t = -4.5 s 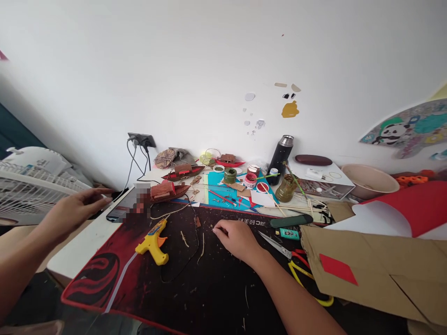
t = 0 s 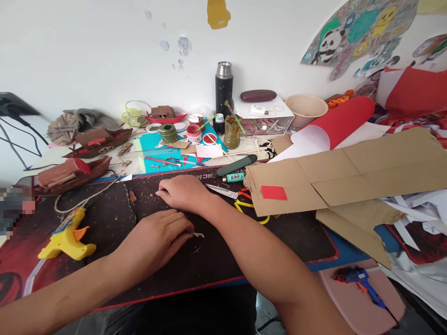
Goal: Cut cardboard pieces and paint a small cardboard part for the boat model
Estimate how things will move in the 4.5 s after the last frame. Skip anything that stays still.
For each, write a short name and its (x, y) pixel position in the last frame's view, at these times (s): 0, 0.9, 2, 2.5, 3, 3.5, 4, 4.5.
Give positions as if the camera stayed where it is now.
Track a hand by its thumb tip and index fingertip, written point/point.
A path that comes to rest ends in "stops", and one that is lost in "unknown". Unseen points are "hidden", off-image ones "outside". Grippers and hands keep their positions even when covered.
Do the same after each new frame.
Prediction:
yellow hot glue gun: (66, 240) (66, 240) (66, 240) (66, 240) (66, 240) (66, 240) (66, 240) (45, 253)

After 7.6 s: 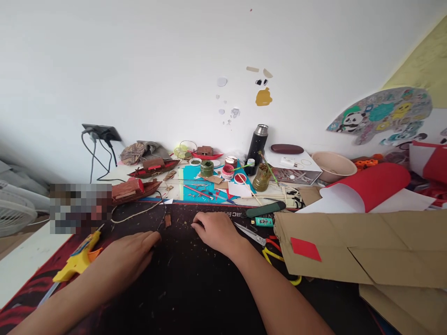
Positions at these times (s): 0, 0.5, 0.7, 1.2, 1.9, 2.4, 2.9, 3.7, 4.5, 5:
left hand: (150, 249)/(155, 253) (139, 253)/(144, 254) (162, 249)/(163, 249) (192, 204)/(195, 209) (192, 201)/(199, 202) (190, 200)/(198, 202) (193, 199)/(195, 203) (195, 200)/(194, 205) (189, 198)/(189, 208) (198, 201)/(192, 202)
right hand: (193, 225)/(194, 225) (193, 225)/(194, 226) (193, 225)/(194, 225) (194, 224)/(195, 224) (193, 222)/(196, 221) (193, 221)/(196, 220) (199, 215)/(199, 217) (209, 220)/(216, 241) (205, 233)/(213, 253) (201, 240)/(210, 256)

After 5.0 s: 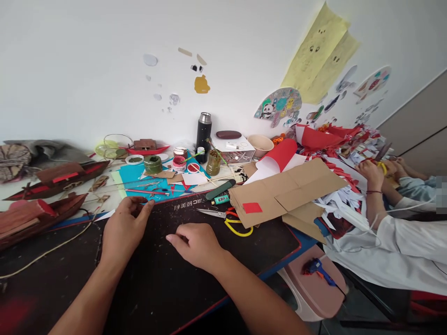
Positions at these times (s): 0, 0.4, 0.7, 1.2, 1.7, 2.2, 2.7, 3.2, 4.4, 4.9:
left hand: (153, 200)/(145, 204) (153, 202)/(148, 202) (155, 201)/(149, 202) (156, 200)/(151, 202) (156, 200)/(152, 202) (155, 201)/(155, 201) (157, 202)/(157, 203) (156, 204)/(156, 205) (162, 210)/(166, 211) (164, 209)/(167, 207)
right hand: (166, 237)/(180, 247) (163, 246)/(177, 250) (160, 250)/(173, 251) (161, 255)/(173, 253) (163, 253)/(172, 253) (165, 247)/(173, 250) (160, 199)/(164, 211) (169, 190)/(173, 200) (164, 214)/(163, 211) (159, 223)/(174, 216)

